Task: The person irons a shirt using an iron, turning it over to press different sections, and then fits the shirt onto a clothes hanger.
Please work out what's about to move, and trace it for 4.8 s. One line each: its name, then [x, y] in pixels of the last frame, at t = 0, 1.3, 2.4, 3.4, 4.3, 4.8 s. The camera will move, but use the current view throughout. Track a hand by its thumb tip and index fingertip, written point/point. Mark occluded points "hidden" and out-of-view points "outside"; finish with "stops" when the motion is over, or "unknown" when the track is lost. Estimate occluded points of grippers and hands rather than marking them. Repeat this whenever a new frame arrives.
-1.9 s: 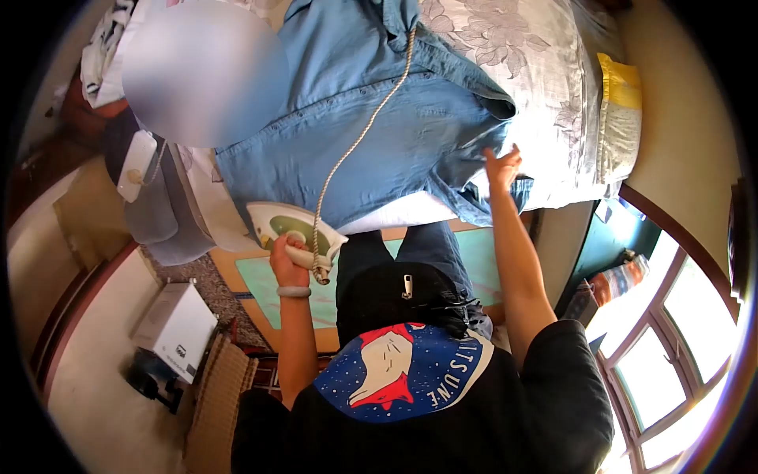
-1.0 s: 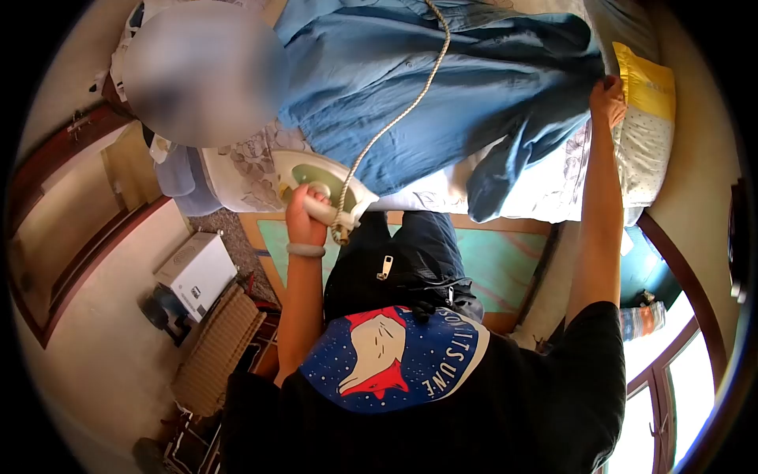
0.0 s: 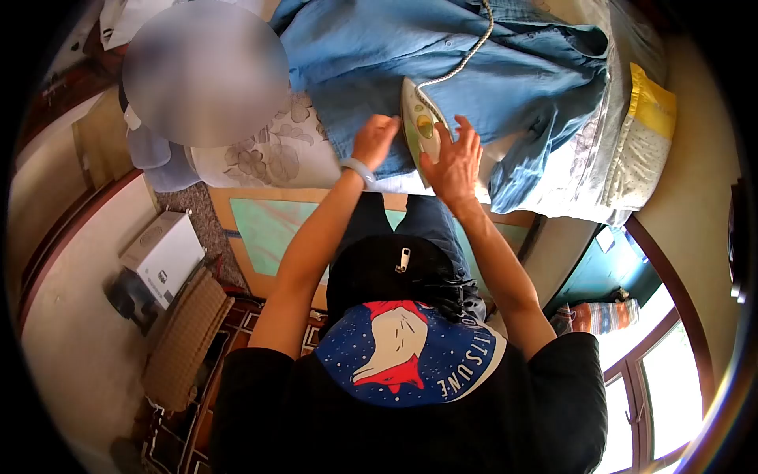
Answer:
blue button-up shirt: [444, 69] [398, 81] [421, 67] [405, 81] stops
white and green corded iron: [426, 133] [372, 163] [363, 104] [385, 188] [388, 161] [384, 157]
left hand: [400, 123]/[392, 125] [342, 61]/[341, 53] [339, 55]/[335, 52] [313, 70]/[309, 64] [309, 73]/[304, 67] [303, 74]/[304, 68]
right hand: [434, 150]/[442, 122] [364, 177]/[366, 168] [354, 100]/[378, 100] [378, 202]/[388, 188] [386, 176]/[391, 165] [388, 169]/[404, 160]

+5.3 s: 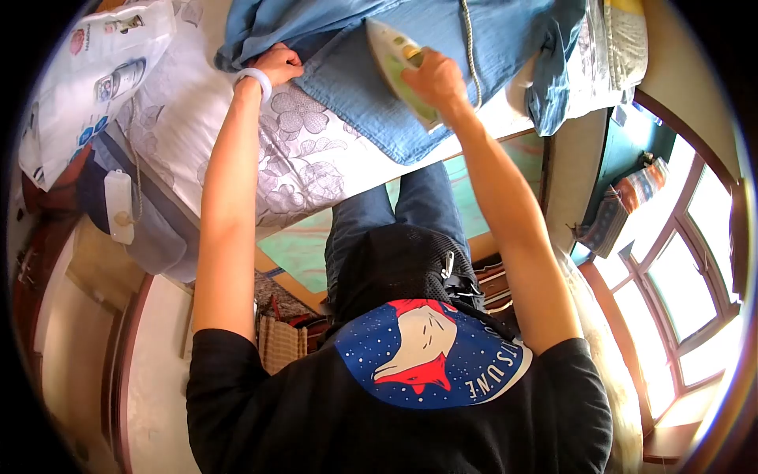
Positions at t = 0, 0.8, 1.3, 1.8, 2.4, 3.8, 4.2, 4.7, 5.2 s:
blue button-up shirt: [391, 30] [400, 38] [400, 19] [414, 20] [414, 20] [412, 60] [383, 111] [384, 114] [396, 148]
white and green corded iron: [405, 71] [452, 156] [498, 132] [663, 68] hidden [642, 9] [632, 17] [644, 25] [639, 35]
left hand: [300, 72]/[294, 70] [301, 71]/[295, 70] [302, 72]/[295, 68] [456, 104]/[440, 67] outside [539, 73]/[513, 60] [495, 284]/[440, 259] [454, 367]/[409, 358] outside
right hand: [408, 70]/[421, 60] [457, 172]/[451, 160] [494, 144]/[494, 133] [651, 75]/[650, 73] [637, 13]/[642, 10] [615, 10]/[615, 7] [607, 22]/[605, 22] [619, 27]/[620, 22] [620, 143]/[641, 89]

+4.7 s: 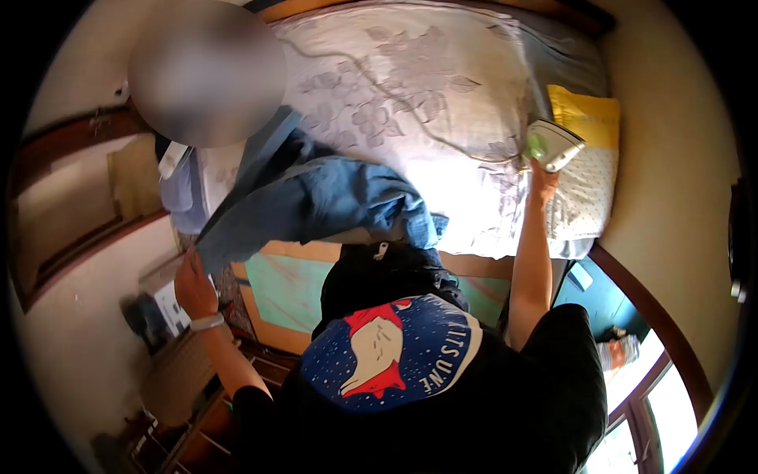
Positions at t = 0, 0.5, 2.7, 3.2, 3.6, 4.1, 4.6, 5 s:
blue button-up shirt: [314, 196] [272, 205] hidden hidden hidden [160, 244] [226, 297] [230, 308]
left hand: [194, 256]/[193, 251] [153, 283]/[147, 268] unknown
right hand: [533, 157]/[548, 154] [327, 220]/[320, 177] unknown

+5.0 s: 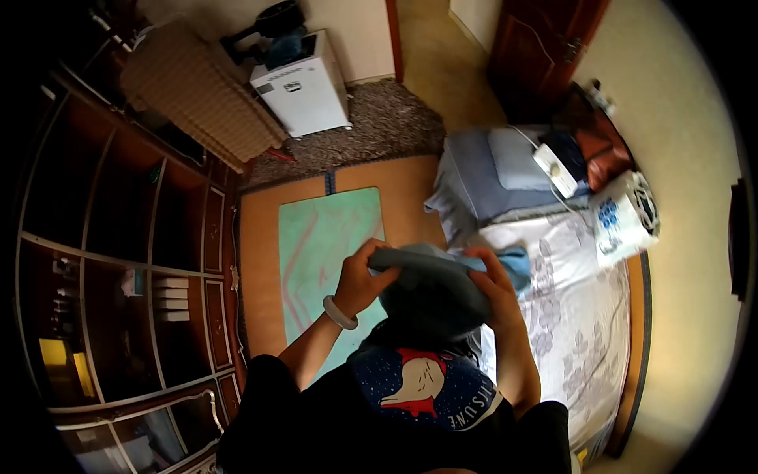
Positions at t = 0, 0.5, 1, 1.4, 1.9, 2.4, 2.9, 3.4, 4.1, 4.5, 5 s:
blue button-up shirt: [432, 284] [428, 199] [389, 93] [328, 33] [306, 20] [277, 37] [244, 48] [244, 68] [254, 60] [251, 68] [241, 78]
gray and orange clothes hanger: hidden hidden hidden hidden hidden hidden [163, 10] [151, 20] [145, 10] outside [228, 29]
left hand: [393, 260]/[389, 245] [376, 200]/[378, 184] [343, 102]/[348, 89] [287, 47]/[289, 39] [272, 54]/[272, 43] [249, 64]/[248, 58] [243, 60]/[242, 56] [250, 70]/[247, 71] [252, 65]/[250, 66] [249, 75]/[246, 75] [225, 83]/[224, 81]
right hand: [465, 264]/[460, 246] [477, 211]/[469, 193] [437, 88]/[424, 72] [367, 14]/[359, 7] [324, 1]/outside [298, 19]/[294, 20] [191, 5]/[186, 1] [163, 8]/[165, 8] outside outside [242, 30]/[244, 32]

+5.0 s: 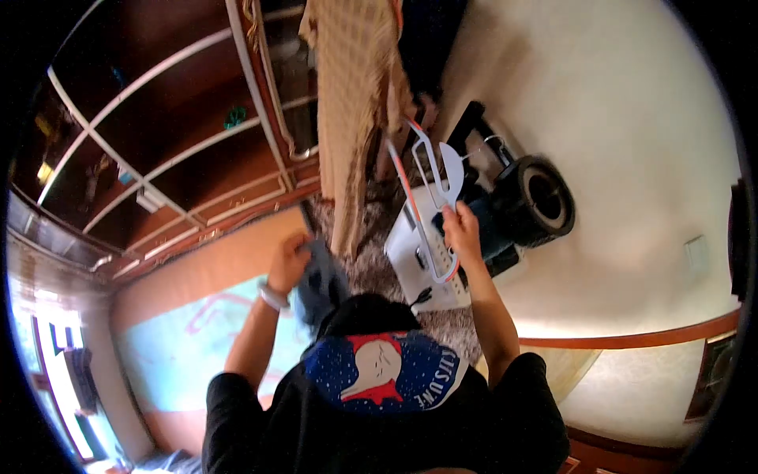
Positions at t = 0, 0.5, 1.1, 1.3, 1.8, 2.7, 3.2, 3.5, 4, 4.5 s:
blue button-up shirt: [320, 284] [297, 237] [293, 219] [291, 224] [321, 272] [363, 292] [343, 255] [353, 233] [352, 262] [281, 238]
gray and orange clothes hanger: [432, 190] [434, 205] [390, 245] [387, 253] [388, 206] [396, 314] [394, 288] [395, 259] [387, 264] [326, 232]
left hand: [304, 254]/[312, 243] [277, 192]/[287, 181] [267, 169]/[277, 158] [263, 166]/[276, 149] [339, 255]/[335, 242] [330, 302]/[338, 293] [323, 235]/[344, 217] [350, 251]/[371, 235] [338, 265]/[354, 235] [250, 217]/[265, 195]
right hand: [447, 210]/[446, 216] [437, 239]/[445, 216] [420, 249]/[413, 258] [422, 245]/[412, 256] [405, 190]/[397, 191] [410, 328]/[398, 310] [415, 295]/[408, 279] [390, 267]/[398, 224] [378, 269]/[373, 248] [405, 233]/[404, 214]

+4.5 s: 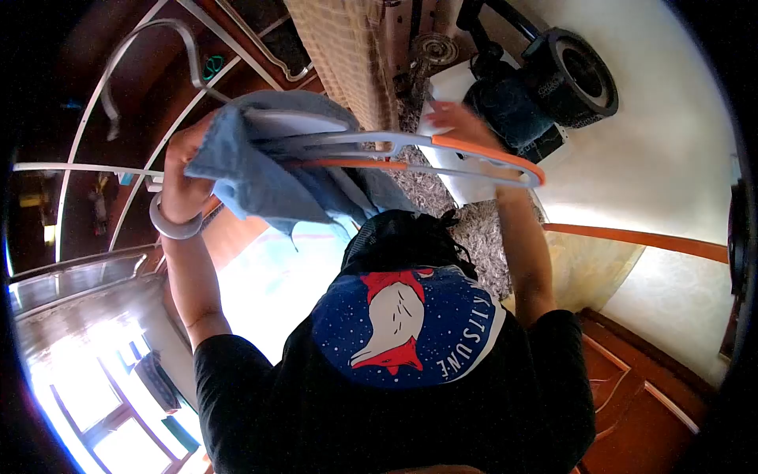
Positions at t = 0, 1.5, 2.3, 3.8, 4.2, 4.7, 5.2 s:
blue button-up shirt: [278, 172] [322, 144] [334, 137] [350, 134] [349, 123] [354, 138] [341, 161]
gray and orange clothes hanger: [338, 145] [299, 107] [357, 67] [341, 45] [351, 42] [352, 74] [349, 101]
left hand: [233, 161]/[241, 128] [240, 151]/[234, 136] [217, 140]/[205, 118] [232, 85]/[228, 69] [242, 38]/[240, 17] [265, 91]/[262, 78] [265, 130]/[257, 120]
right hand: [438, 124]/[431, 103] [368, 122]/[336, 82] [413, 74]/[407, 46] [413, 42]/outside [386, 51]/[398, 34] [385, 98]/[393, 44] [429, 110]/[436, 93]

